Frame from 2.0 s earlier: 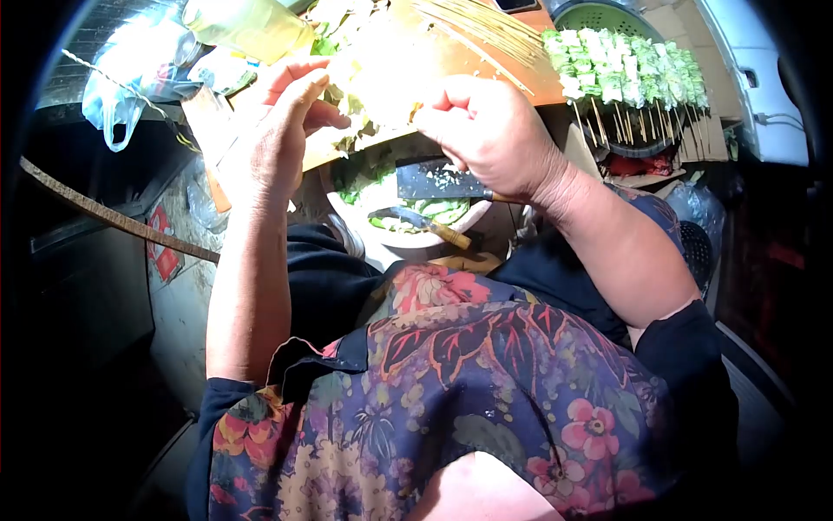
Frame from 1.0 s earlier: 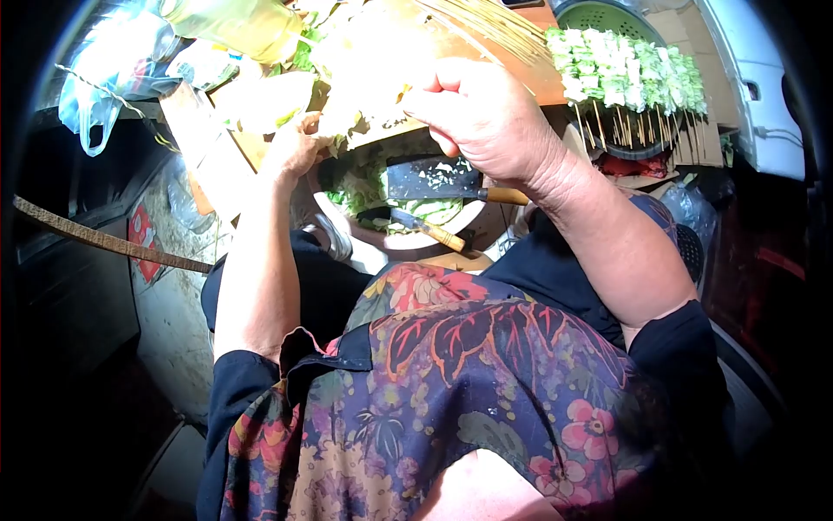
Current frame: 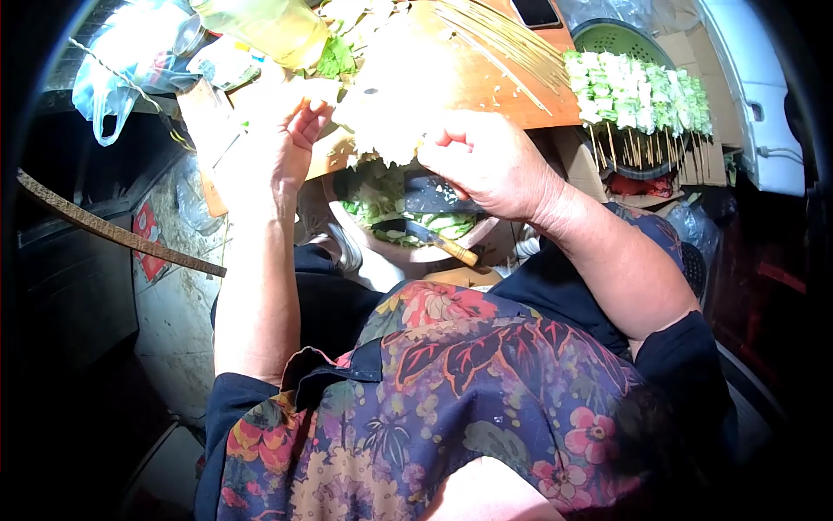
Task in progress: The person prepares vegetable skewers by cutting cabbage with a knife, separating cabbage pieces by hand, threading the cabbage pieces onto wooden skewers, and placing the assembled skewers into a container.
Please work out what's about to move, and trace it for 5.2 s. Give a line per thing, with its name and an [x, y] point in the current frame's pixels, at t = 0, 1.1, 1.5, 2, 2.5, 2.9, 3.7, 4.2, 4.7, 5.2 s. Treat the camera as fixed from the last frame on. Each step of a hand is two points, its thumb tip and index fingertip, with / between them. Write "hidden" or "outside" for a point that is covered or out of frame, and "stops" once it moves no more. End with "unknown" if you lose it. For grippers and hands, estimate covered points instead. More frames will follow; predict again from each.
wooden skewer with cabbage pieces: [381, 128] [390, 117] [399, 104] [408, 96] [403, 110] [399, 111] [403, 113] [391, 105] [370, 125] [368, 129]
left hand: [293, 99]/[291, 96] [343, 103]/[348, 74] [320, 95]/[324, 78] [383, 130]/[361, 124] [334, 87]/[331, 83] [319, 74]/[316, 66] [350, 82]/[348, 56] [318, 59]/[324, 42] [293, 75]/[338, 71] [314, 82]/[347, 83]
right hand: [422, 155]/[433, 162] [430, 154]/[439, 164] [435, 133]/[444, 149] [450, 127]/[455, 143] [450, 141]/[458, 153] [444, 145]/[450, 159] [445, 151]/[454, 164] [438, 144]/[446, 155] [417, 167]/[426, 171] [410, 164]/[421, 170]

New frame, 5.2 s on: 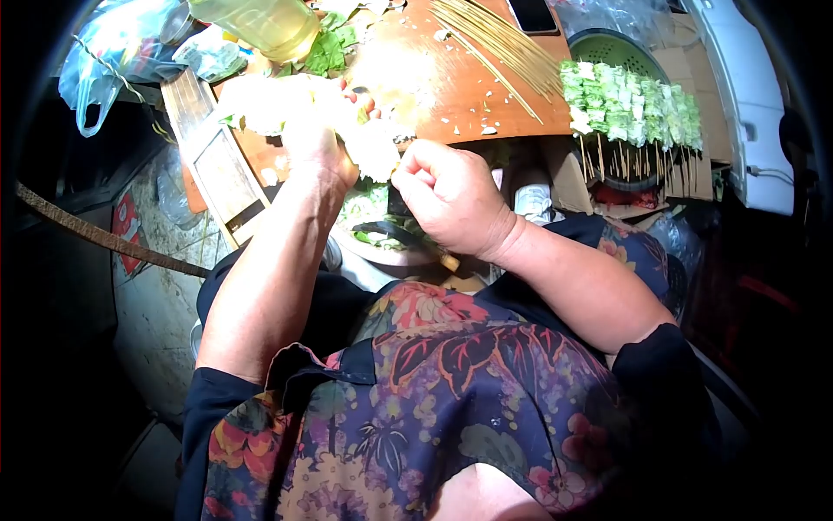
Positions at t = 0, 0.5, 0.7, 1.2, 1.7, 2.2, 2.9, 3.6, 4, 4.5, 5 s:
wooden skewer with cabbage pieces: [358, 134] [388, 115] [370, 121] [331, 155] [304, 202] [324, 232] [354, 272] [353, 259] [342, 262] [344, 259] [339, 251]
cleaver with wooden handle: [400, 202] [400, 202] [400, 202] [439, 204] [431, 220] [394, 325] [411, 282] [385, 299] [420, 265] [385, 273] [383, 273]
left hand: [303, 81]/[337, 83] [341, 90]/[357, 82] [338, 107]/[339, 100] [315, 146]/[309, 128] [300, 215]/[283, 189] [390, 281]/[379, 270] [365, 296]/[345, 264] [351, 278]/[355, 266] [337, 279]/[329, 259] [341, 275]/[328, 254] [332, 265]/[336, 257]
right hand: [402, 175]/[412, 181] [426, 160]/[437, 155] [425, 162]/[431, 158] [495, 223]/[490, 208] [485, 246]/[486, 228] [460, 332]/[456, 311] [462, 317]/[459, 295] [455, 329]/[453, 305] [468, 305]/[463, 280] [458, 323]/[459, 304] [456, 323]/[458, 304]

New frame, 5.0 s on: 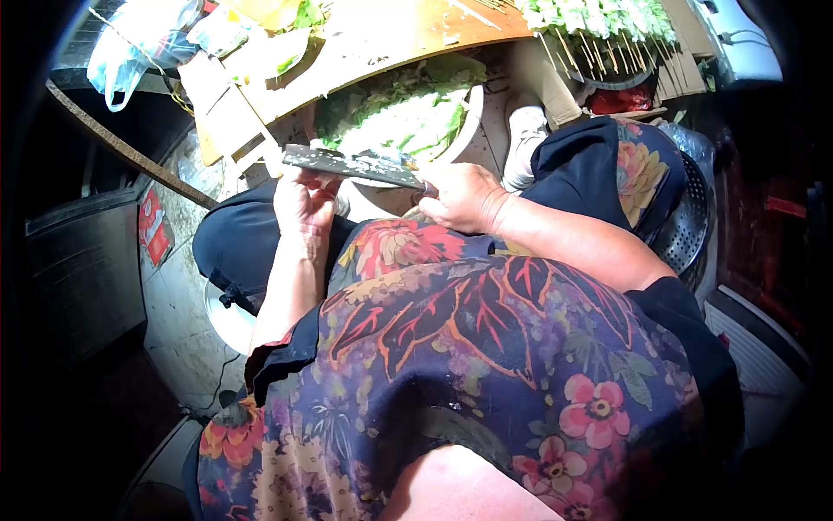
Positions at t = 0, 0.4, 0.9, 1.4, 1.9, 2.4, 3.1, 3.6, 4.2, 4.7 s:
wooden skewer with cabbage pieces: [312, 152] [313, 157] [343, 145] [363, 74] outside [535, 3] stops
cleaver with wooden handle: [351, 167] [393, 137] [405, 120] stops
left hand: [302, 156]/[307, 152] [303, 160]/[293, 137] [335, 160]/[322, 131] [325, 124]/[318, 104] [238, 97]/[244, 84] [269, 80]/[270, 74] [285, 74]/[287, 69] [277, 74]/[281, 67] [231, 61]/[222, 65] [258, 40]/[250, 44]
right hand: [424, 201]/[427, 186] [446, 172]/[450, 162] [413, 177]/[415, 173] [433, 138]/[427, 137] [612, 54]/[609, 61] [553, 54]/[554, 61] [555, 59]/[552, 65] [569, 60]/[569, 61] [432, 121]/[434, 118] [448, 163]/[434, 154]

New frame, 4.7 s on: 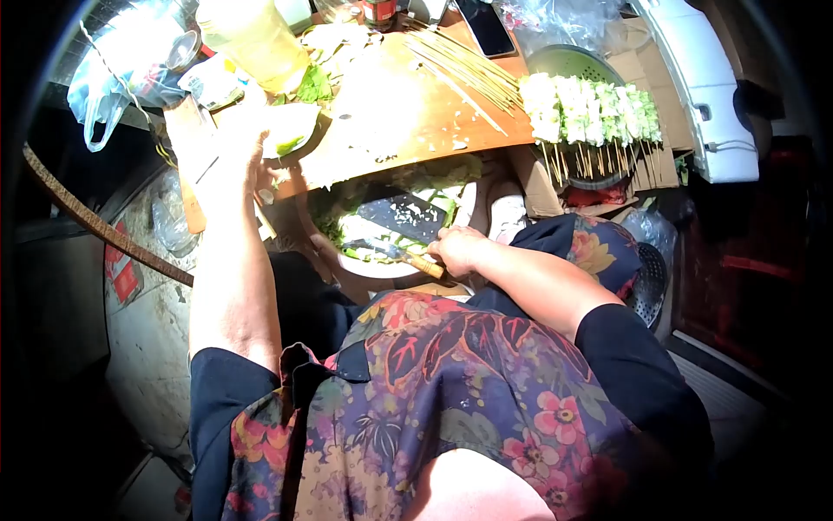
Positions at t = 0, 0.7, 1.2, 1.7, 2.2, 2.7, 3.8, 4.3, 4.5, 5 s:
cleaver with wooden handle: [401, 216] [397, 156] [383, 173] [393, 119] [387, 130] [385, 125] [379, 129] [376, 133] [374, 129] [362, 133]
cabbage wedge: [284, 129] [293, 132] [315, 131] [362, 133] [368, 134] [368, 132] [360, 135] [362, 138] [360, 138] [323, 141]
left hand: [269, 126]/[255, 124] [289, 135]/[279, 131] [305, 136]/[303, 129] [364, 142]/[339, 117] [362, 136]/[338, 116] [362, 135]/[339, 116] [352, 136]/[333, 114] [354, 137]/[337, 115] [354, 138]/[337, 117] [317, 144]/[301, 115]
right hand: [451, 267]/[436, 255] [461, 204]/[444, 181] [463, 221]/[440, 193] [436, 176]/[426, 148] [444, 181]/[431, 158] [438, 171]/[437, 163] [440, 175]/[437, 163] [440, 178]/[440, 178] [436, 174]/[435, 178] [422, 171]/[415, 164]

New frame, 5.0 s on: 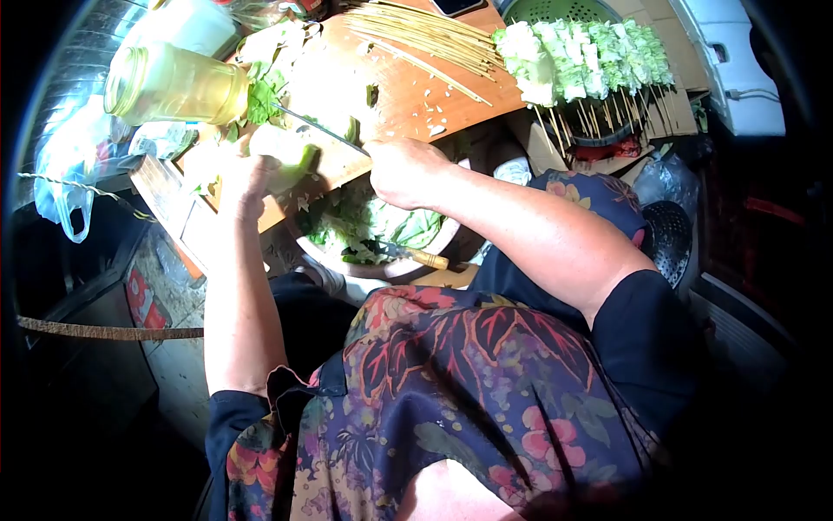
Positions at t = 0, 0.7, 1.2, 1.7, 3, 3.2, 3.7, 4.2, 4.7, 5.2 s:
cleaver with wooden handle: [325, 132] [337, 98] [336, 126] [337, 118] [350, 90] [350, 85] [317, 128] [302, 148] [307, 143] [300, 160]
cabbage wedge: [282, 156] [253, 167] [253, 167] [253, 167] [253, 167] [253, 167] [269, 164] [288, 160] [293, 159] [300, 160]
thick cabbage slice: [333, 117] [329, 106] [329, 100] [323, 113] [334, 84] [317, 87] stops
left hand: [275, 163]/[257, 134] [322, 139]/[323, 121] [331, 138]/[321, 124] [323, 145]/[317, 133] [330, 111]/[326, 95] [311, 115]/[308, 90] [256, 162]/[232, 156] [278, 157]/[269, 155] [280, 159]/[263, 153] [289, 152]/[269, 150]
right hand: [383, 171]/[378, 160] [387, 154]/[391, 145] [402, 175]/[404, 164] [402, 166]/[400, 157] [393, 139]/[402, 133] [394, 138]/[406, 133] [374, 175]/[382, 163] [373, 197]/[372, 179] [372, 193]/[373, 176] [370, 199]/[370, 183]

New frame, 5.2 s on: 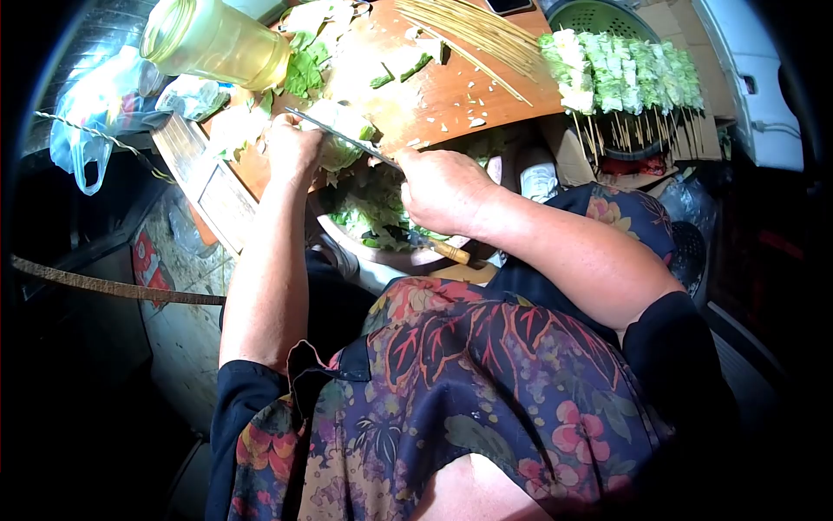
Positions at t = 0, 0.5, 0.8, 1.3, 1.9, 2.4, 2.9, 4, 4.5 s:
cleaver with wooden handle: [342, 135] [336, 124] [327, 121] [325, 105] [388, 103] [385, 125] [378, 123] [379, 116] [379, 110]
cabbage wedge: [336, 137] [338, 135] [338, 137] [298, 141] [291, 144] stops
thick cabbage slice: hidden hidden hidden [340, 135] [361, 119] [364, 119] [363, 126] [362, 114] [364, 121]
left hand: [325, 128]/[303, 124] [319, 130]/[307, 125] [323, 133]/[305, 123] [307, 126]/[293, 101] [361, 136]/[354, 122] [371, 132]/[358, 121] [365, 143]/[351, 125] [365, 123]/[356, 114] [353, 122]/[348, 113]
right hand: [412, 184]/[411, 168] [404, 173]/[405, 163] [391, 168]/[392, 162] [383, 158]/[386, 148] [438, 161]/[448, 154] [454, 181]/[450, 172] [449, 174]/[442, 163] [437, 173]/[440, 167] [431, 163]/[435, 155]

